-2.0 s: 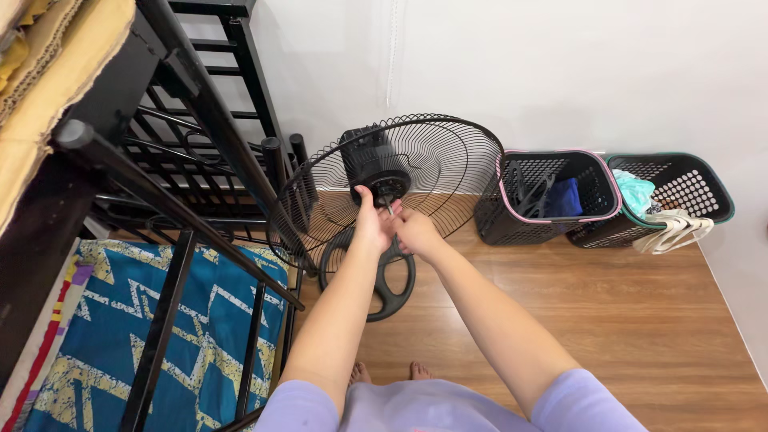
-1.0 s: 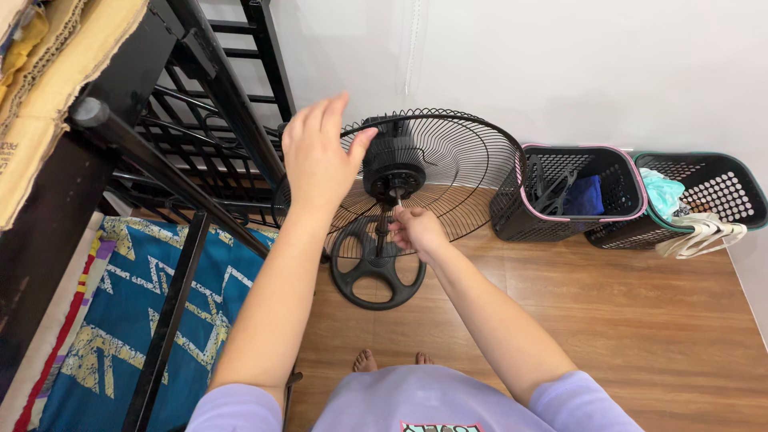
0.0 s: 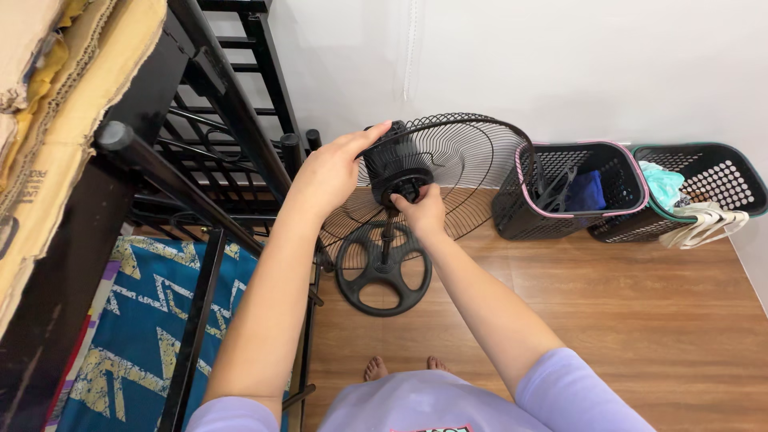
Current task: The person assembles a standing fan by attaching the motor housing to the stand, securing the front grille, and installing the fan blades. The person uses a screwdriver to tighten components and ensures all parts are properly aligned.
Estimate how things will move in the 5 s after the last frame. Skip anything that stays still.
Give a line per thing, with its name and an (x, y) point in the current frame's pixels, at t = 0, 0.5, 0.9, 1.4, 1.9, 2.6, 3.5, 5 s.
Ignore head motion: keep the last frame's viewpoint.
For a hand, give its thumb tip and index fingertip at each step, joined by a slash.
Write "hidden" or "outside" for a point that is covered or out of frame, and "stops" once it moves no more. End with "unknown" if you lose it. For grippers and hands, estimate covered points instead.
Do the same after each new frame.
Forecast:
left hand: (347, 158)/(386, 123) (349, 154)/(386, 120) (350, 153)/(384, 120) (351, 152)/(385, 118) (351, 152)/(386, 118) (346, 152)/(384, 119) (353, 162)/(351, 137) (347, 171)/(351, 145)
right hand: (394, 200)/(421, 195) (395, 201)/(423, 191) (391, 198)/(422, 196) (403, 185)/(421, 194) (405, 184)/(423, 196) (421, 187)/(400, 211) (419, 208)/(412, 219) (400, 192)/(414, 201)

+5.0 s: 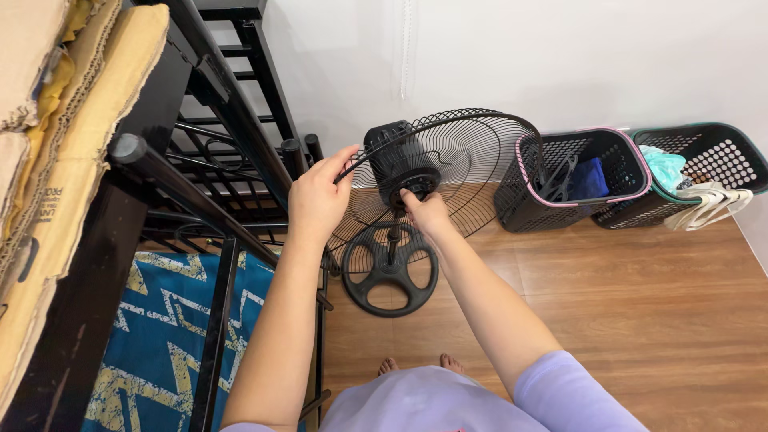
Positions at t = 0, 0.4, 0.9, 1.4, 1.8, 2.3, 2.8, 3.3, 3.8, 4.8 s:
right hand: (402, 191)/(416, 199) (402, 193)/(420, 198) (398, 193)/(405, 208) (394, 203)/(411, 210) (394, 202)/(426, 192) (402, 193)/(420, 197) (398, 201)/(430, 191) (405, 209)/(428, 184) (398, 205)/(432, 191) (403, 195)/(426, 201)

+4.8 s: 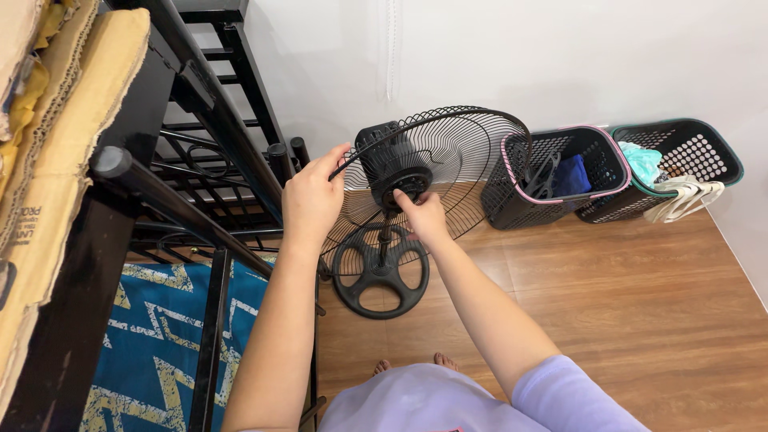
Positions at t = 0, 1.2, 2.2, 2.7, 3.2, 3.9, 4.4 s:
black wire rear fan grille: (414, 175) (415, 174) (414, 171) (413, 172) (414, 175) (426, 178) (435, 167)
left hand: (341, 169)/(347, 143) (342, 169)/(346, 142) (343, 171)/(347, 144) (342, 171)/(347, 142) (344, 167)/(343, 143) (347, 190)/(318, 161) (327, 212)/(301, 193)
right hand: (398, 194)/(419, 200) (398, 189)/(420, 200) (398, 206)/(422, 188) (394, 196)/(415, 203) (395, 195)/(405, 203) (425, 207)/(419, 216) (431, 203)/(426, 220)

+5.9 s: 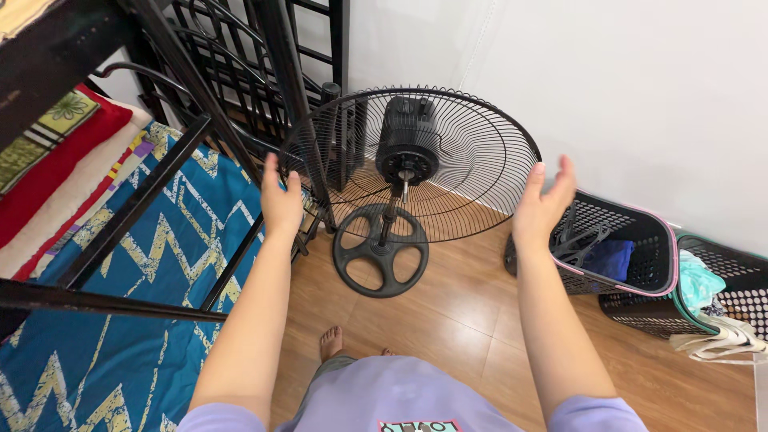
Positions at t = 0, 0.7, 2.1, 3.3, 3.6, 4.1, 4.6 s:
black wire rear fan grille: (410, 160) (404, 156) (417, 157) (420, 159) (435, 153) (417, 165) (413, 164)
left hand: (296, 174)/(275, 153) (310, 161)/(270, 133) (326, 127)/(321, 99) (328, 119)/(326, 107) (350, 141)/(345, 123) (322, 116)/(327, 101) (308, 115)/(309, 95)
right hand: (541, 167)/(566, 158) (518, 174)/(539, 173) (401, 177)/(398, 185) (399, 165)/(420, 176) (409, 163)/(430, 176) (398, 174)/(423, 183) (392, 170)/(413, 188)

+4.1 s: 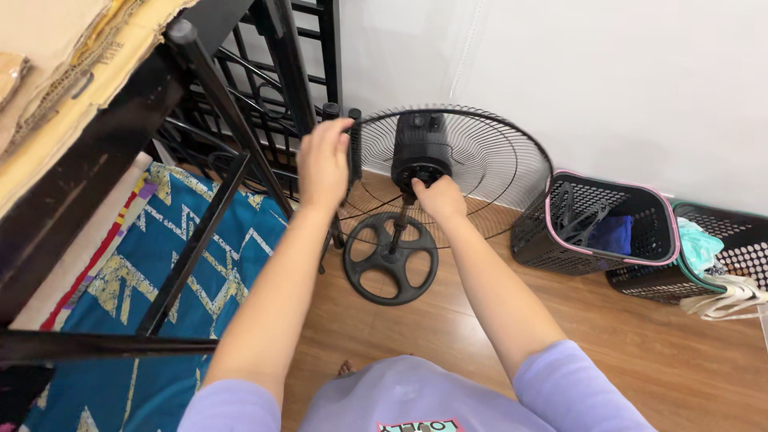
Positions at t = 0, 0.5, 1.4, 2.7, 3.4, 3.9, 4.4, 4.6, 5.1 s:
black wire rear fan grille: (432, 172) (414, 170) (405, 169) (406, 170) (409, 168) (412, 171) (404, 172) stops
left hand: (347, 137)/(350, 122) (336, 138)/(335, 119) (336, 139)/(337, 120) (339, 140)/(337, 120) (338, 141)/(335, 121) (340, 142)/(339, 122) (317, 146)/(304, 108) (291, 156)/(280, 120) (38, 166)/(20, 136)
right hand: (415, 182)/(438, 187) (410, 179)/(430, 194) (412, 173)/(421, 195) (408, 175)/(417, 206) (402, 180)/(434, 188) (409, 177)/(415, 206) (416, 180)/(428, 192) (416, 187)/(426, 186) (203, 121)/(188, 117)

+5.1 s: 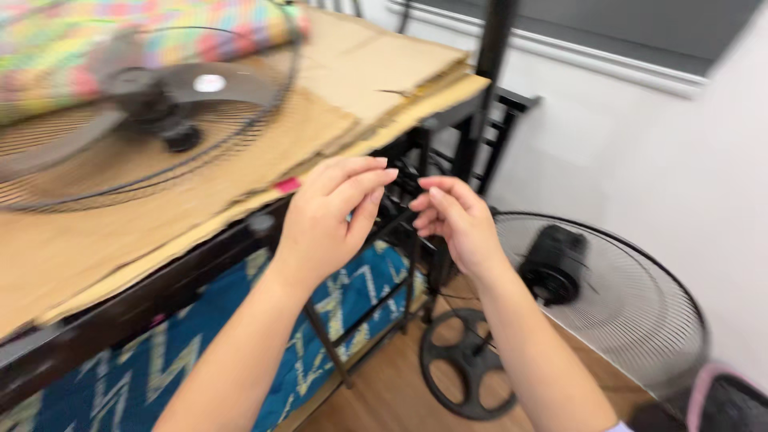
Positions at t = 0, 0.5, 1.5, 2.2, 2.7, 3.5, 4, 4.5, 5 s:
black wire rear fan grille: (582, 300) (582, 300) (582, 300) (582, 300) (582, 300) (582, 300) (582, 300) (582, 300) (611, 294)
translucent gray three-blade fan propeller: (134, 86) (134, 86) outside (557, 217) (608, 286) (541, 360) (548, 351) (548, 335) (553, 354)
left hand: (377, 192)/(384, 174) (105, 69)/(91, 47) (125, 11)/outside (528, 245)/(498, 207) (522, 188)/(528, 177) (534, 309)/(545, 293) (543, 302)/(552, 283) (549, 229)/(550, 206) (547, 251)/(547, 240)
right hand: (437, 191)/(424, 184) (191, 30)/(192, 28) (236, 5)/(245, 7) (622, 218)/(590, 213) (679, 285)/(635, 277) (542, 384)/(523, 384) (560, 356)/(535, 359) (569, 335)/(544, 334) (568, 366)/(559, 355)

